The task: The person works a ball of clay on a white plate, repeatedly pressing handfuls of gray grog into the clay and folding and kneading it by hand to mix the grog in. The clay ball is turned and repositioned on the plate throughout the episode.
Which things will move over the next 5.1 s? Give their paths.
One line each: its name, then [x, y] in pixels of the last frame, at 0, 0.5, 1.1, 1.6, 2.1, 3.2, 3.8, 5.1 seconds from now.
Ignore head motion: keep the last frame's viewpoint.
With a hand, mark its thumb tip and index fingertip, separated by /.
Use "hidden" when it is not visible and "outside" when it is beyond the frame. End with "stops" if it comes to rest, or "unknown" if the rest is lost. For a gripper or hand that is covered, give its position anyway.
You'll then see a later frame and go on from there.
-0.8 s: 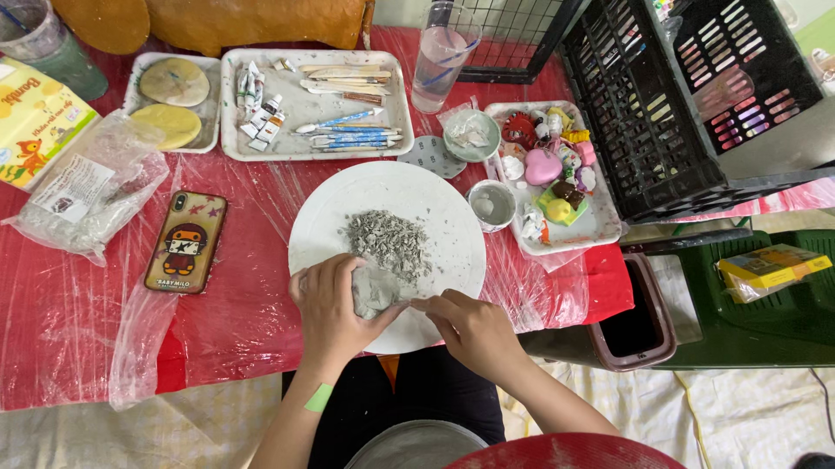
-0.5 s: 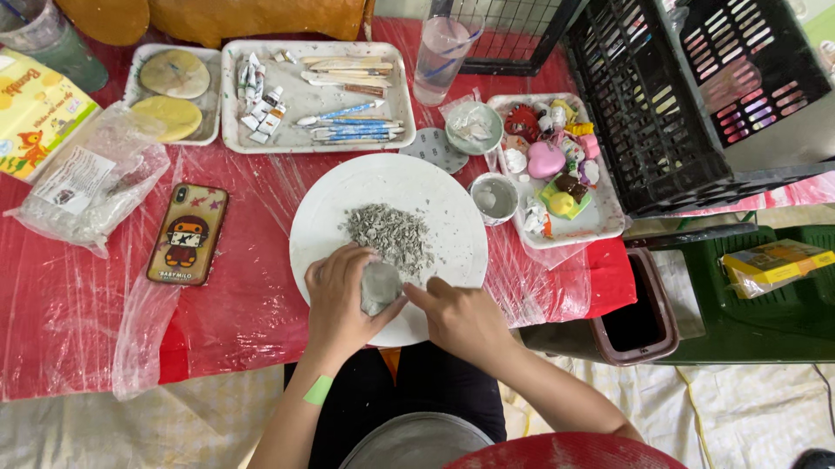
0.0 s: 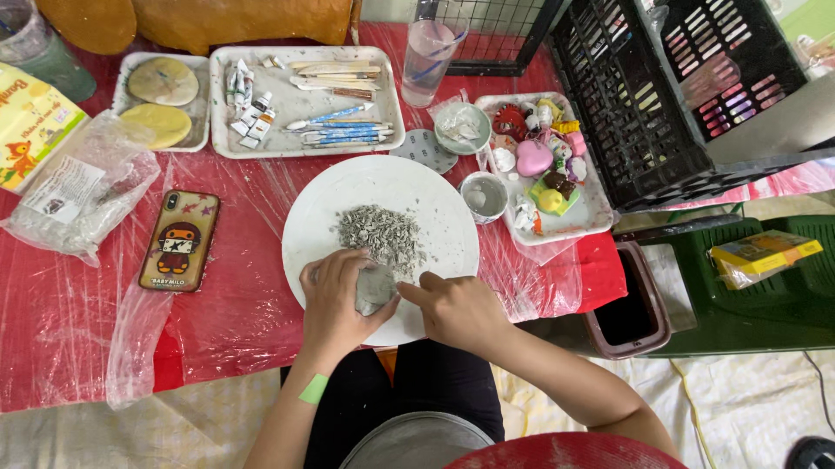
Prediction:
gray clay ball: [374, 289] [374, 288] [366, 283] [368, 279] [363, 281] [362, 276] [368, 276] [360, 270]
left hand: [393, 299]/[368, 261] [395, 298]/[371, 261] [388, 297]/[365, 246] [387, 296]/[366, 245] [383, 295]/[362, 245] [381, 291]/[361, 237] [384, 295]/[365, 243] [383, 295]/[346, 236]
right hand: [428, 306]/[403, 287] [424, 299]/[400, 281] [412, 295]/[388, 278] [428, 295]/[404, 280] [397, 287]/[379, 268] [395, 281]/[375, 265] [419, 288]/[399, 280] [408, 264]/[403, 248]

